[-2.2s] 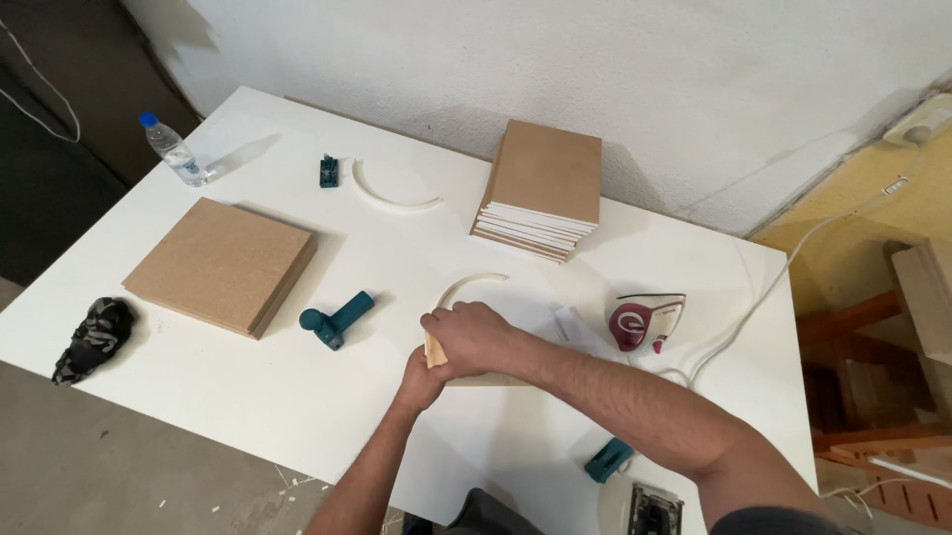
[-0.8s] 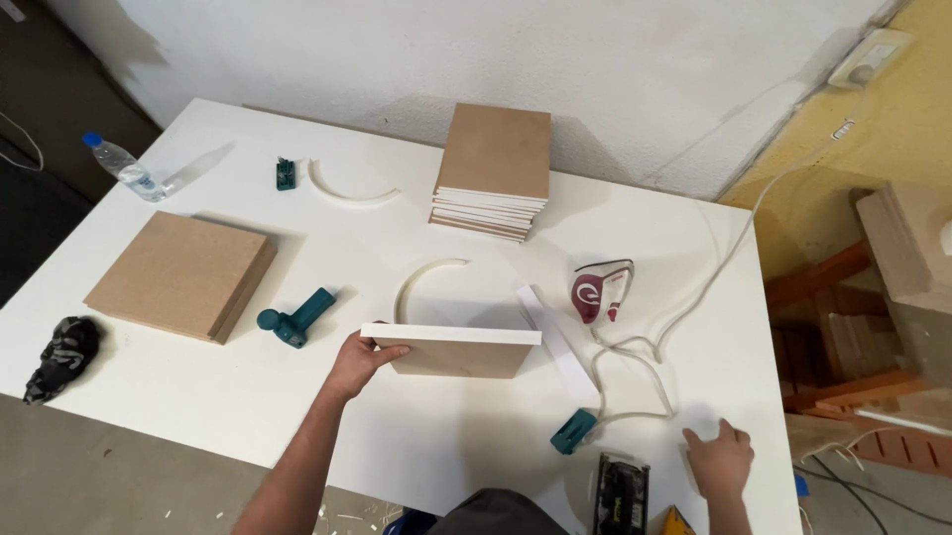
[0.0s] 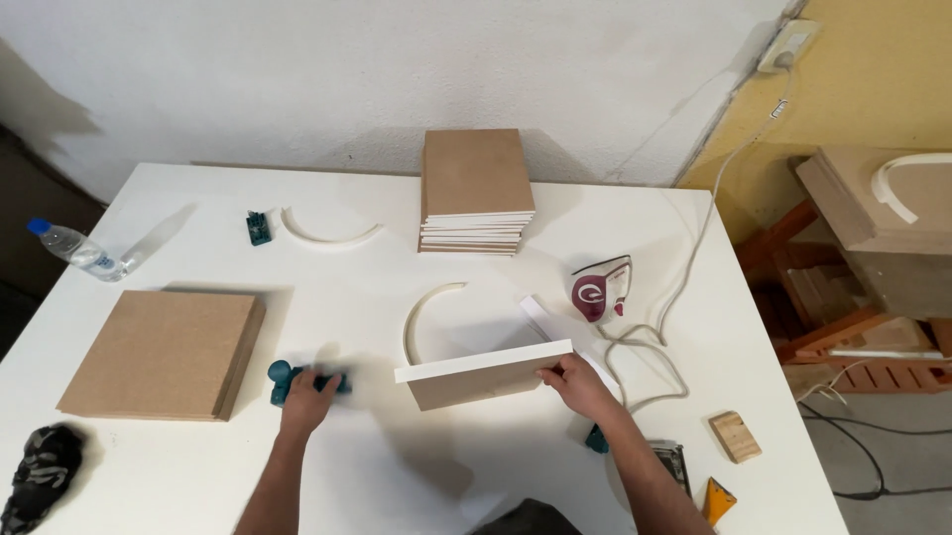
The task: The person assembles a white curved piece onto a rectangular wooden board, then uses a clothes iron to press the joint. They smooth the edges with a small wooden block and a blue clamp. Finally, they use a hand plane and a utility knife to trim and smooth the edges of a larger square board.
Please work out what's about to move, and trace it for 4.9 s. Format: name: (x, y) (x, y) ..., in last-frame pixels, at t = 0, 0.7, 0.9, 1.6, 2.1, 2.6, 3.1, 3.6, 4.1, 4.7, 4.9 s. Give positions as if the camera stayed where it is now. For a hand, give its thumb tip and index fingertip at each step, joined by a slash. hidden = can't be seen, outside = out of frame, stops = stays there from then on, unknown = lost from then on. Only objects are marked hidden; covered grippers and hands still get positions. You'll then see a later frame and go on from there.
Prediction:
teal end cutter with round knob: (305, 382) (330, 353) (357, 304) (504, 282) (563, 304) (575, 324) (565, 332) (560, 333) (569, 332) (560, 291) (518, 288)
left hand: (342, 377)/(319, 374) (334, 363)/(317, 354) (359, 321)/(350, 307) (498, 308)/(493, 293) (562, 306)/(541, 314) (567, 331)/(544, 328) (552, 357)/(539, 327) (537, 352)/(527, 334) (542, 349)/(532, 333) (549, 314)/(542, 294) (533, 295)/(523, 282)
right hand: (540, 372)/(547, 379) (545, 367)/(557, 380) (545, 370)/(553, 373) (543, 366)/(545, 350) (545, 364)/(545, 347) (545, 362)/(549, 355) (547, 361)/(551, 361) (606, 314)/(571, 338) (597, 307)/(572, 343) (610, 323)/(589, 314) (597, 315)/(591, 299)

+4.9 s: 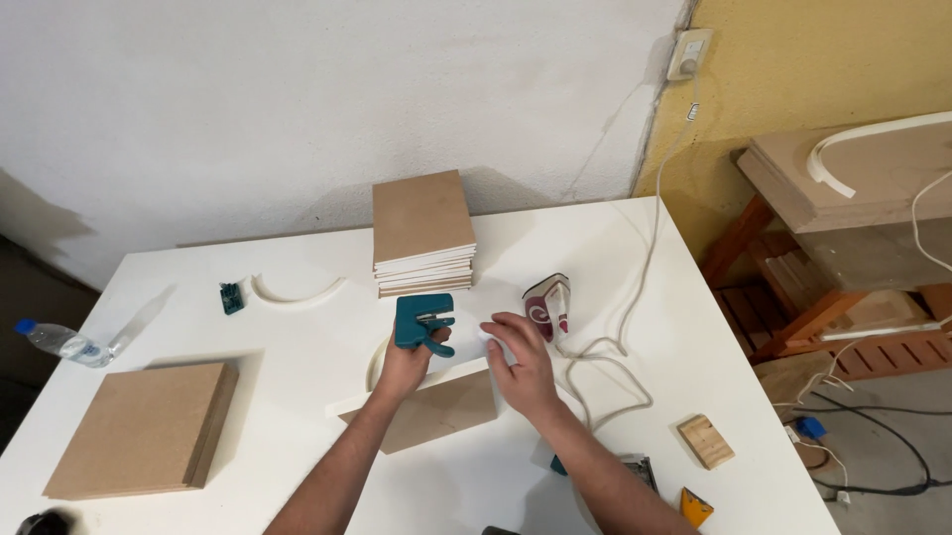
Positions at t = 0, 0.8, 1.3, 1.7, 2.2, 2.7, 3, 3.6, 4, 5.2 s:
square MDF board with white edge band: (427, 406) (427, 406) (427, 406) (427, 406) (427, 406) (417, 406) (407, 418) (425, 411) (427, 411) (405, 416)
teal end cutter with round knob: (422, 322) (429, 333) (428, 332) (428, 332) (411, 318) (490, 295) (400, 417) (318, 438) (320, 420) (299, 440)
left hand: (443, 328)/(436, 316) (451, 336)/(439, 304) (453, 338)/(440, 304) (452, 337)/(438, 302) (445, 321)/(435, 311) (423, 399)/(438, 339) (346, 427)/(348, 386) (368, 432)/(366, 416) (369, 432)/(368, 414) (320, 434)/(326, 430)
right hand: (491, 338)/(482, 324) (444, 339)/(432, 329) (443, 337)/(436, 330) (444, 339)/(437, 331) (436, 357)/(432, 312) (487, 319)/(513, 284) (425, 437)/(423, 401) (356, 453)/(362, 427) (359, 434)/(367, 402) (334, 443)/(371, 408)

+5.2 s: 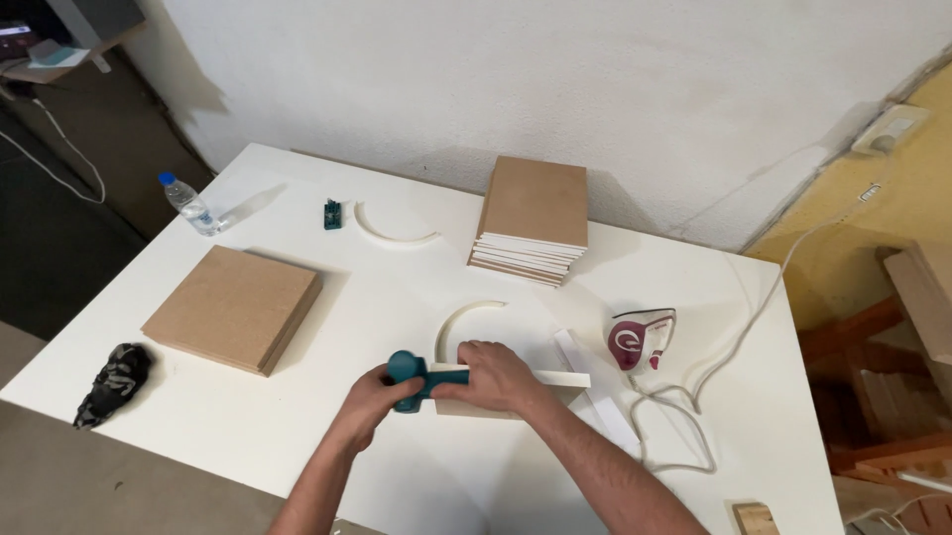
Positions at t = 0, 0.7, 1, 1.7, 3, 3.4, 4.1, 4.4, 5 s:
square MDF board with white edge band: (498, 394) (502, 391) (510, 421) outside outside (508, 525) (510, 507) stops
teal end cutter with round knob: (416, 382) (322, 412) (347, 338) (362, 314) (362, 314) (362, 314) hidden hidden hidden
small teal edge trimmer: (614, 481) (614, 481) (614, 481) (614, 481) (614, 481) (614, 481) (618, 470) (606, 481) outside
left hand: (421, 381)/(419, 377) (311, 413)/(316, 432) (335, 340)/(344, 362) (565, 398)/(566, 369) (510, 527)/(515, 491) (532, 473)/(528, 442) outside/(574, 528) outside/(569, 532) outside
right hand: (432, 395)/(471, 374) (506, 375)/(495, 374) (519, 430)/(512, 425) outside outside outside (606, 473)/(629, 490) (593, 477)/(626, 493) outside

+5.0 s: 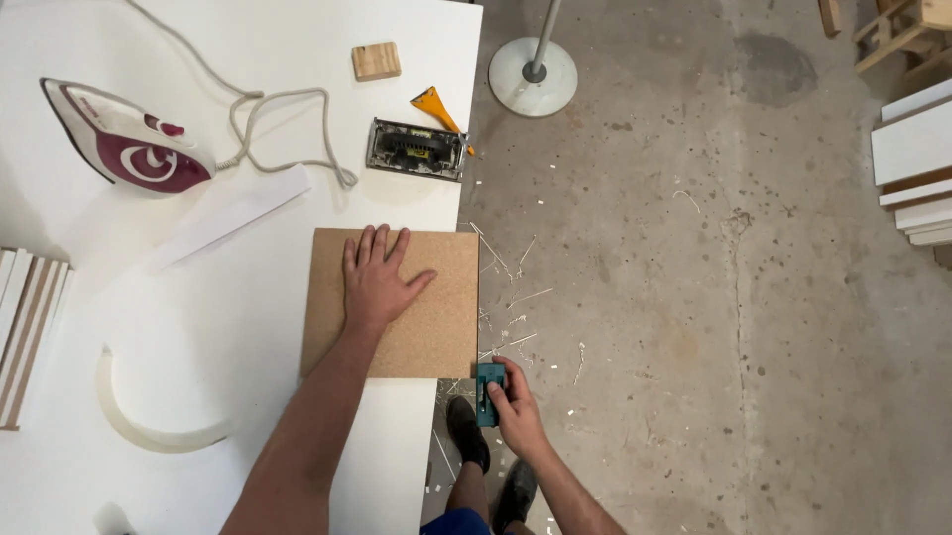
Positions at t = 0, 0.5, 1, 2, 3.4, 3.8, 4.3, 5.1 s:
small teal edge trimmer: (489, 394) (484, 369) (486, 283) (536, 306) (539, 340) (492, 391) (484, 369) (539, 231)
right hand: (493, 383)/(494, 362) (482, 360)/(486, 338) (485, 271)/(490, 253) (537, 288)/(530, 299) (531, 339)/(545, 319) (493, 376)/(495, 358) (479, 354)/(487, 337) (544, 218)/(552, 209)

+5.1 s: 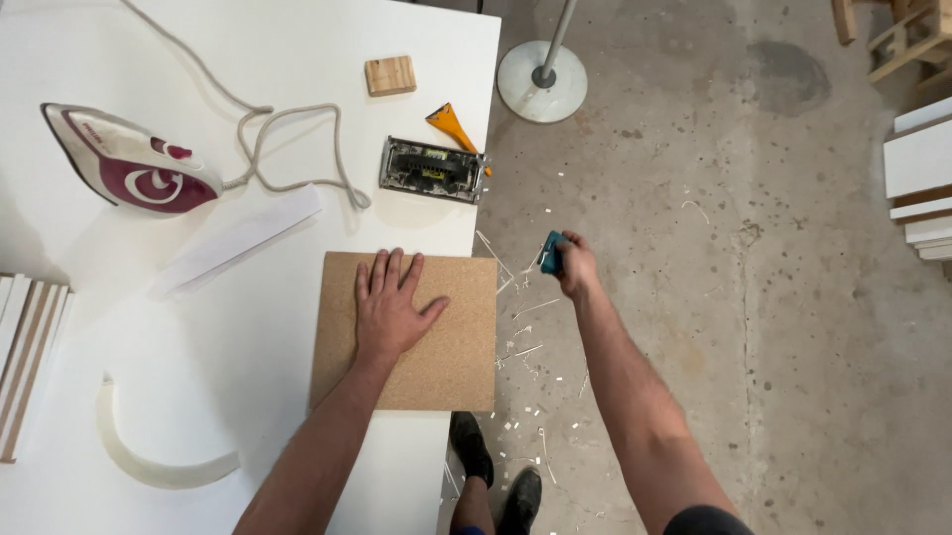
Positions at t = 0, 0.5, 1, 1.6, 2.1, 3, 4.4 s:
small teal edge trimmer: (552, 253) (575, 327) (575, 360) (402, 224) (389, 218) stops
black hand sanding block: (431, 169) (431, 169) (431, 169) (431, 169) (437, 137) (495, 341) (491, 372)
right hand: (557, 240)/(566, 230) (582, 297)/(575, 306) (591, 326)/(571, 339) (403, 230)/(398, 210) (440, 134)/(457, 123) (506, 322)/(507, 323) (495, 358)/(505, 363)

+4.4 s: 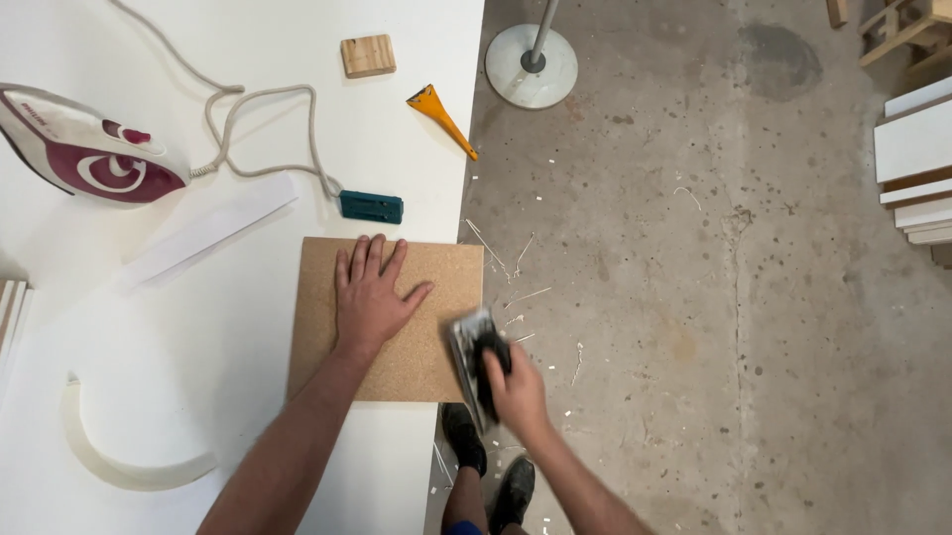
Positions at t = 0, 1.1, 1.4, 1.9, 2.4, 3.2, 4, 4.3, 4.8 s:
black hand sanding block: (482, 366) (490, 292) (480, 388) (476, 303) (405, 150) stops
orange blade scraper: (439, 117) (439, 117) (439, 117) (439, 117) (447, 239) (462, 447) (471, 408) (479, 354) (485, 288)
right hand: (485, 351)/(496, 356) (493, 270)/(502, 275) (483, 378)/(495, 384) (478, 290)/(495, 299) (404, 88)/(420, 106) (466, 447)/(460, 453) (472, 404)/(472, 412) (480, 347)/(475, 351) (484, 277)/(481, 284)

